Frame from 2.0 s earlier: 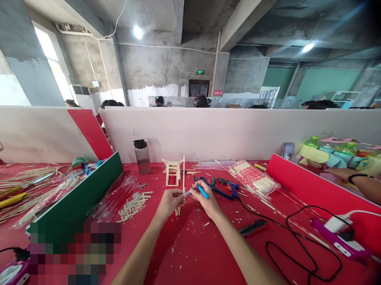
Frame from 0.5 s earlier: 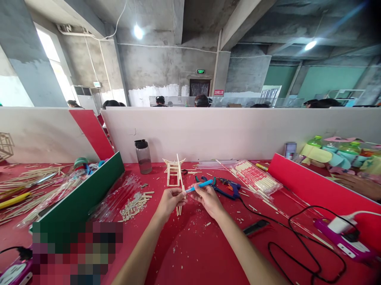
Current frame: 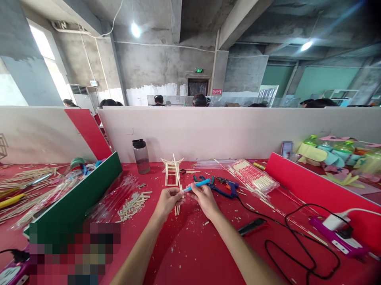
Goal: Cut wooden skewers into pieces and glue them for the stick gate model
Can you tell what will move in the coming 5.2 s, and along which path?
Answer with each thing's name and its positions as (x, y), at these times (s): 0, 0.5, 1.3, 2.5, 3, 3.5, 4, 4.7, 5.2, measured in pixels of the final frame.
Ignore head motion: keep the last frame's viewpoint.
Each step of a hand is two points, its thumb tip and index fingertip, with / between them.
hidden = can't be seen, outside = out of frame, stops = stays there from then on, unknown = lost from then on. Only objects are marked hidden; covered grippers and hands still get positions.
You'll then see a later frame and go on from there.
light blue marker pen: (197, 185) (185, 202) stops
long wooden skewer: (177, 174) (184, 175) (187, 177) (181, 175) (181, 175) (181, 168) (182, 167) (186, 172) (187, 172)
dark blue handled cutters: (215, 188) (215, 188) (215, 188) (215, 188) (206, 191) (208, 183) (199, 193) (197, 195) (195, 195)
left hand: (187, 192)/(184, 195) (189, 195)/(186, 198) (193, 203)/(189, 203) (187, 195)/(183, 191) (185, 193)/(182, 191) (179, 186)/(179, 183) (180, 185)/(178, 186) (181, 187)/(181, 189) (181, 188)/(182, 188)
right hand: (192, 184)/(191, 186) (190, 188)/(190, 184) (186, 194)/(184, 197) (189, 199)/(189, 198) (201, 196)/(212, 182) (207, 183)/(202, 179) (196, 192)/(192, 193) (195, 195)/(193, 200) (195, 196)/(192, 200)

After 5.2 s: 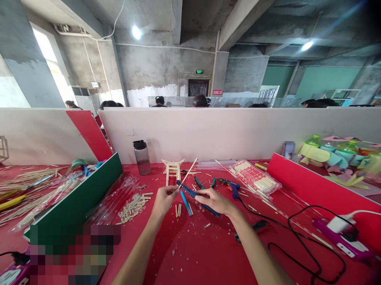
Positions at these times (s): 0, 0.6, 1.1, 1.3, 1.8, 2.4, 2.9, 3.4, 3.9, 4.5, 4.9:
long wooden skewer: (188, 173) (187, 174) (187, 174) (186, 174) (186, 173) (182, 173) (183, 176) (179, 173) (172, 192) stops
dark blue handled cutters: (196, 197) (195, 198) (194, 196) (193, 195) (190, 194) (190, 197) (190, 199) (194, 198) (209, 187) (206, 189) (211, 196)
left hand: (182, 189)/(182, 190) (181, 190)/(182, 190) (180, 190)/(181, 191) (180, 189)/(181, 192) (180, 190)/(180, 192) (177, 197)/(185, 185) (177, 198)/(186, 189) (178, 195)/(182, 185) (158, 212)/(167, 207) (164, 206)/(168, 197) (173, 200)/(175, 199)
right hand: (196, 197)/(193, 202) (196, 198)/(195, 204) (195, 197)/(191, 199) (195, 195)/(190, 196) (192, 192)/(195, 202) (193, 195)/(199, 200) (193, 198)/(200, 205) (197, 197)/(205, 203) (210, 191)/(219, 189) (202, 196)/(206, 186) (191, 214)/(189, 207)

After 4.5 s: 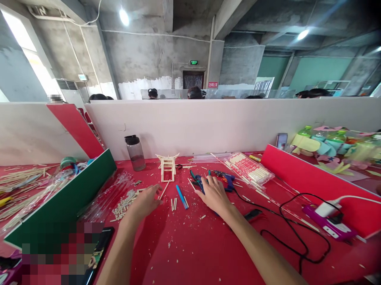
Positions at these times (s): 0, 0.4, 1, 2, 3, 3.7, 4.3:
left hand: (159, 201)/(164, 192) (168, 195)/(170, 194) (170, 200)/(170, 200) (174, 210)/(177, 203) (173, 209)/(177, 201) (175, 209)/(179, 199) (171, 209)/(176, 201)
right hand: (197, 189)/(201, 179) (187, 207)/(184, 200) (175, 209)/(177, 198) (176, 210)/(176, 201) (175, 207)/(176, 203) (178, 204)/(178, 201) (173, 211)/(175, 203)

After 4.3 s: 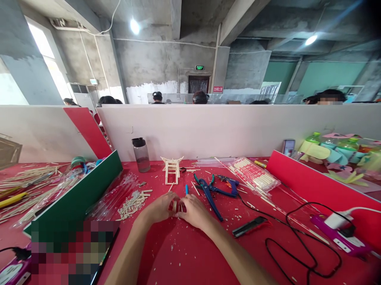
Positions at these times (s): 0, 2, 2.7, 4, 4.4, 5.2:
bunch of short skewer pieces: (178, 207) (186, 194) (187, 196) (183, 199) stops
left hand: (174, 211)/(180, 203) (171, 196)/(172, 194) (178, 195)/(179, 196) (182, 199)/(189, 196) (183, 200)/(190, 199) (182, 202)/(187, 198)
right hand: (176, 213)/(179, 205) (187, 196)/(183, 194) (187, 196)/(185, 195) (184, 202)/(180, 192) (183, 203)/(179, 191) (181, 205)/(179, 190)

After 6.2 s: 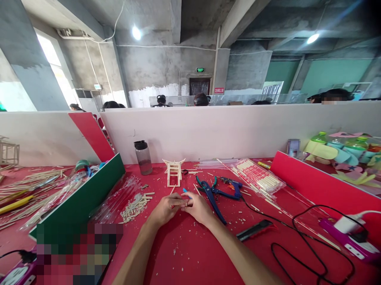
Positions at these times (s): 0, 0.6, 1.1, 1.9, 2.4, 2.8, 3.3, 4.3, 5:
left hand: (182, 204)/(190, 203) (178, 205)/(189, 203) (177, 205)/(186, 195) (177, 212)/(191, 203) (177, 212)/(191, 203) (181, 214)/(193, 206) (181, 215)/(193, 207) (181, 212)/(193, 204) (164, 202)/(167, 202)

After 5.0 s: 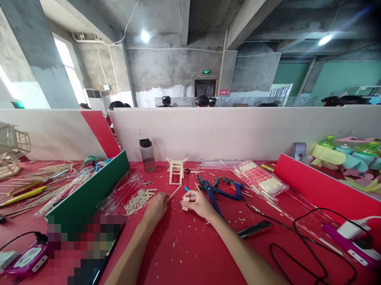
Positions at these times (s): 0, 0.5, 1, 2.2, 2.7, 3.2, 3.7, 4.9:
long wooden skewer: (174, 193) (180, 190) (185, 191) (179, 191) (180, 193) (180, 192) stops
left hand: (166, 198)/(169, 198) (181, 199)/(180, 196) (185, 201)/(183, 201) (183, 199)/(181, 201) (182, 202)/(180, 204) stops
right hand: (181, 203)/(184, 199) (181, 203)/(184, 197) (182, 201)/(185, 195) (180, 201)/(181, 198) (182, 198)/(182, 197) (182, 200)/(181, 197) (196, 211)/(189, 202) (187, 213)/(180, 204)

